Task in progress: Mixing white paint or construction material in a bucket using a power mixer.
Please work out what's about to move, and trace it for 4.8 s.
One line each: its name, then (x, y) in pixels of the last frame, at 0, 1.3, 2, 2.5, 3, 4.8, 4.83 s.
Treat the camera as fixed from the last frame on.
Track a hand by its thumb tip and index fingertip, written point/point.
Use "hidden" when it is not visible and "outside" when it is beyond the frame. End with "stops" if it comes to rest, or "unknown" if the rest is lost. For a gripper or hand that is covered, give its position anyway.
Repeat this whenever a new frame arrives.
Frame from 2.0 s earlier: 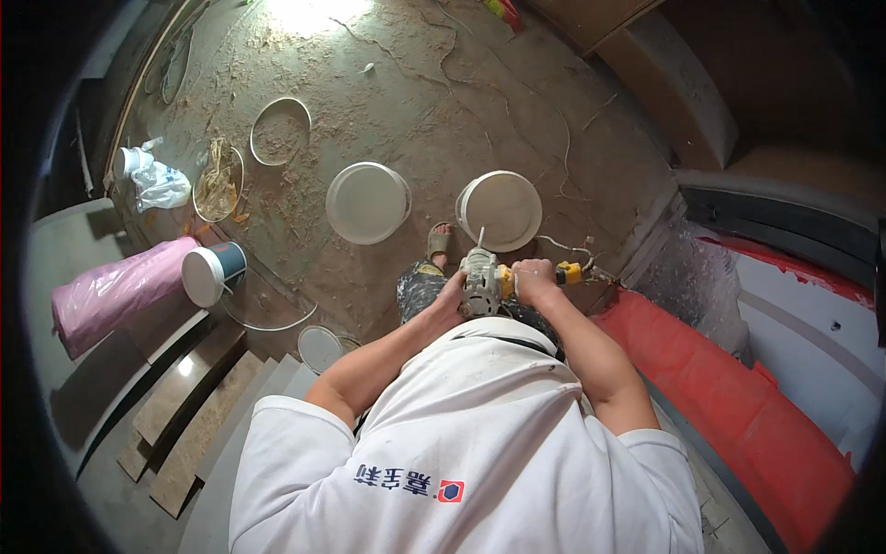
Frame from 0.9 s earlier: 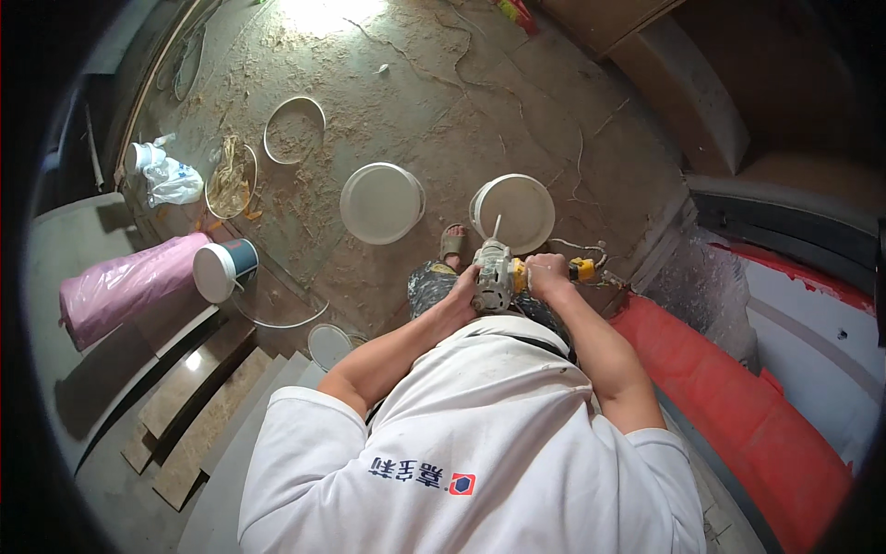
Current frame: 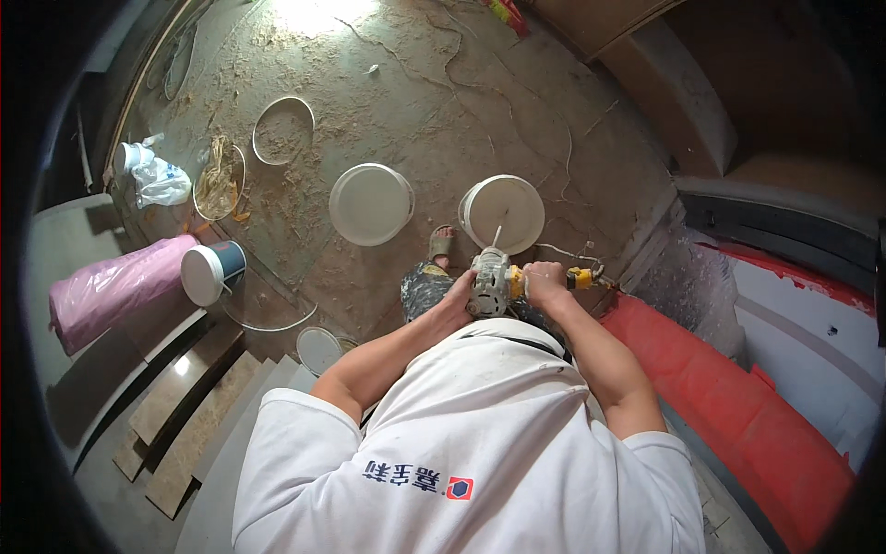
grey and yellow power mixer: (491, 281) (497, 277) (527, 280) (519, 292) (517, 292) (507, 290) (508, 290)
left hand: (478, 271)/(499, 274) (478, 267)/(501, 266) (505, 281)/(524, 273) (505, 292)/(522, 282) (505, 292)/(522, 284) (491, 290)/(512, 284) (492, 290)/(513, 284)
right hand: (532, 286)/(532, 282) (538, 275)/(537, 265) (552, 263)/(551, 260) (551, 270)/(549, 267) (551, 274)/(549, 272) (541, 276)/(544, 275) (542, 276)/(545, 275)

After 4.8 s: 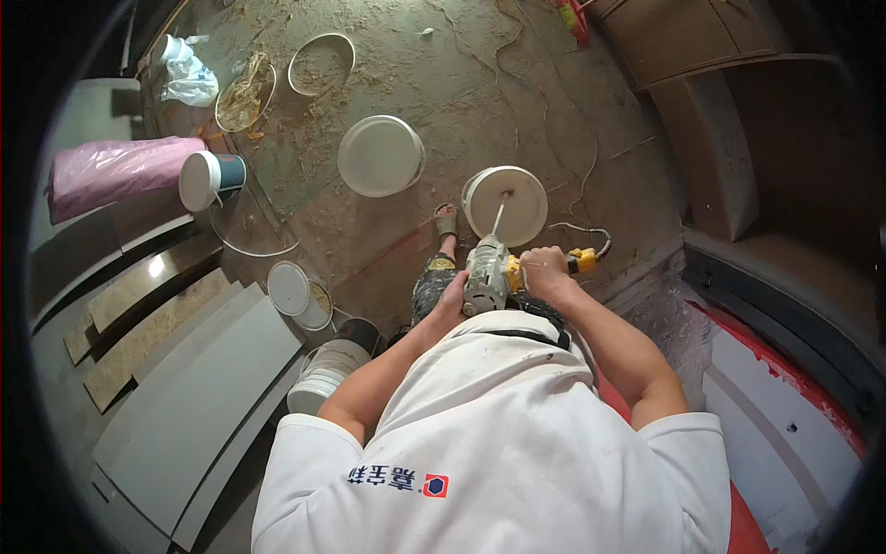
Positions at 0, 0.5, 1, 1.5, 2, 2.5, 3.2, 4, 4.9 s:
left hand: (472, 269)/(495, 270) (472, 271)/(493, 273) (466, 272)/(489, 275) (463, 272)/(483, 277) (465, 273)/(484, 276) (464, 272)/(482, 277) (464, 266)/(480, 272) (467, 266)/(484, 275) (484, 247)/(495, 247)

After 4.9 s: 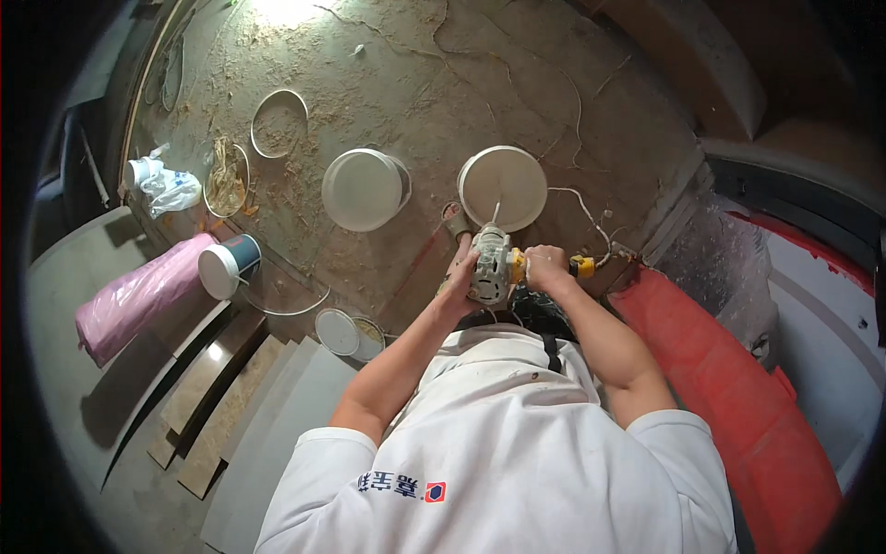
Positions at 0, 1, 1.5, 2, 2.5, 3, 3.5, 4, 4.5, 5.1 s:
grey and yellow power mixer: (494, 265) (496, 265) (489, 246) (497, 264) (496, 253) (502, 252) (490, 259) (508, 274) (505, 247) (508, 262)
left hand: (478, 252)/(492, 246) (480, 252)/(499, 257) (475, 238)/(491, 246) (485, 255)/(503, 262) (478, 241)/(492, 251) (500, 238)/(519, 251) (482, 245)/(500, 253) (507, 263)/(527, 267) (494, 237)/(517, 242) (499, 256)/(522, 259)
right hand: (533, 272)/(533, 268) (534, 273)/(533, 266) (526, 255)/(524, 255) (535, 273)/(532, 270) (526, 267)/(525, 266) (535, 264)/(534, 261) (525, 262)/(524, 262) (536, 276)/(535, 272) (538, 253)/(536, 248) (540, 264)/(540, 260)

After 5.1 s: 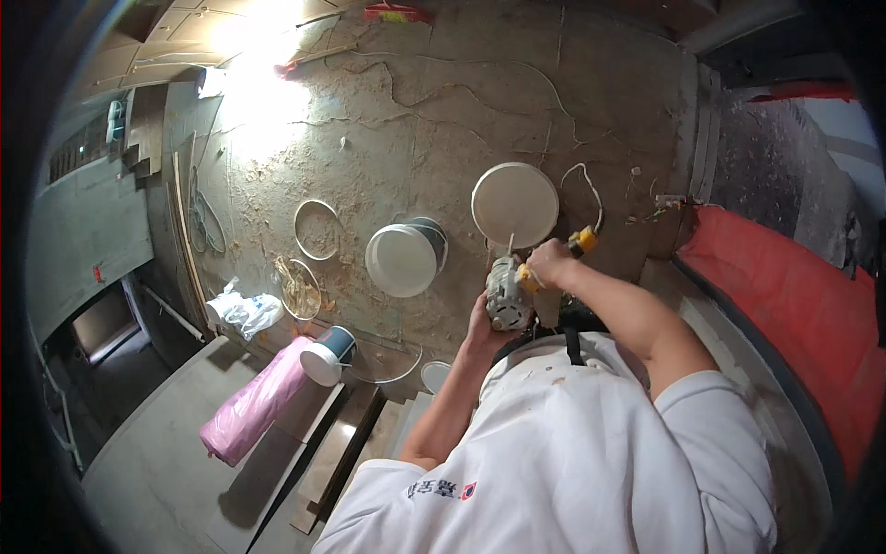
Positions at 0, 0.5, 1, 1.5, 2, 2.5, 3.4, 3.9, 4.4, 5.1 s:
grey and yellow power mixer: (508, 289) (505, 284) (502, 292) (509, 283) (509, 303) (506, 317) (492, 327) stops
left hand: (494, 290)/(518, 283) (486, 282)/(510, 279) (484, 293)/(506, 288) (490, 284)/(511, 281) (490, 310)/(512, 302) (490, 324)/(508, 315) (475, 336)/(488, 326) stops
right hand: (543, 276)/(544, 271) (542, 271)/(543, 270) (538, 280)/(539, 279) (545, 272)/(547, 270) (545, 292)/(545, 288) (541, 297)/(542, 292) (523, 303)/(525, 298) stops

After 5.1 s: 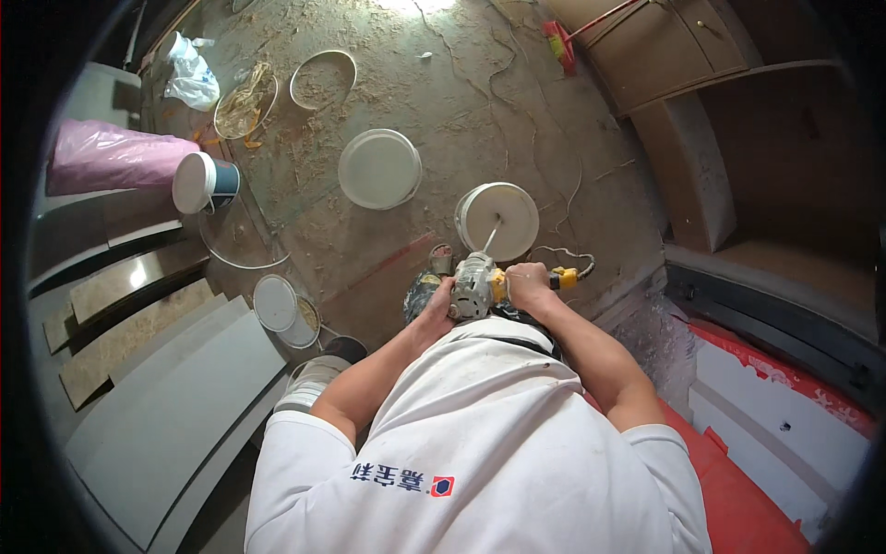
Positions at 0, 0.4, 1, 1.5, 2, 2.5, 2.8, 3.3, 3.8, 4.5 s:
grey and yellow power mixer: (475, 285) (475, 289) (471, 292) (471, 291) (471, 292) (473, 292) (479, 290) (527, 255) (602, 243) (625, 269)
left hand: (460, 278)/(479, 280) (457, 279)/(478, 282) (457, 284)/(475, 287) (455, 285)/(474, 288) (454, 287)/(474, 289) (456, 286)/(475, 288) (462, 282)/(480, 288) (510, 237)/(513, 249) (462, 286)/(455, 288) (435, 301)/(426, 304)
right hand: (515, 287)/(516, 285) (513, 290)/(515, 289) (513, 295)/(514, 293) (513, 298)/(512, 295) (512, 299)/(514, 296) (513, 301)/(514, 297) (518, 305)/(519, 300) (542, 286)/(546, 282) (585, 273)/(584, 276) (605, 287)/(604, 289)

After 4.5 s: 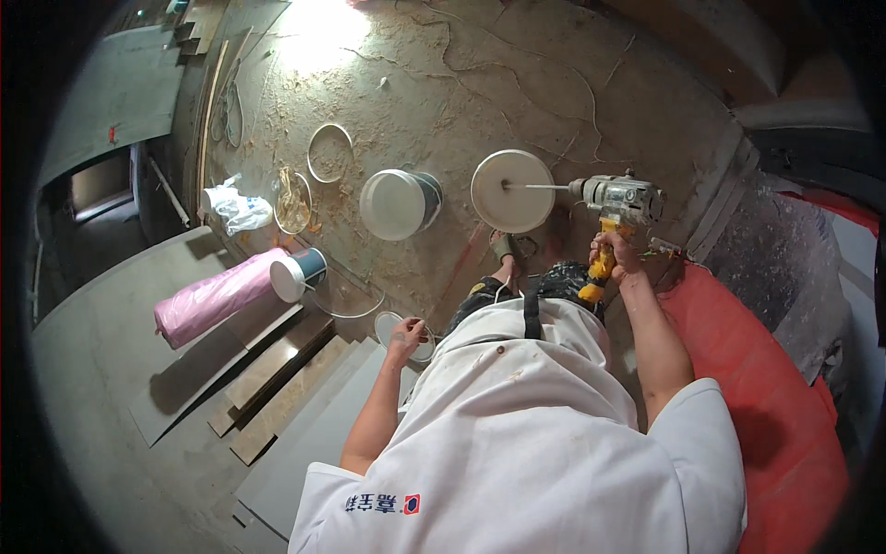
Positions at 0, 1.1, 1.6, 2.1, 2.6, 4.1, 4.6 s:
grey and yellow power mixer: (620, 199) (604, 204) (579, 213) (509, 257) (473, 280) (450, 300) (445, 301)
left hand: (423, 321)/(425, 323) (440, 314)/(440, 313) (466, 273)/(470, 276) (472, 252)/(503, 265) (447, 278)/(475, 273) (421, 305)/(445, 292) (419, 308)/(435, 285)
right hand: (600, 235)/(601, 237) (592, 248)/(592, 248) (579, 258)/(581, 261) (540, 279)/(546, 268) (516, 284)/(520, 270) (494, 292)/(494, 283) (486, 286)/(487, 282)

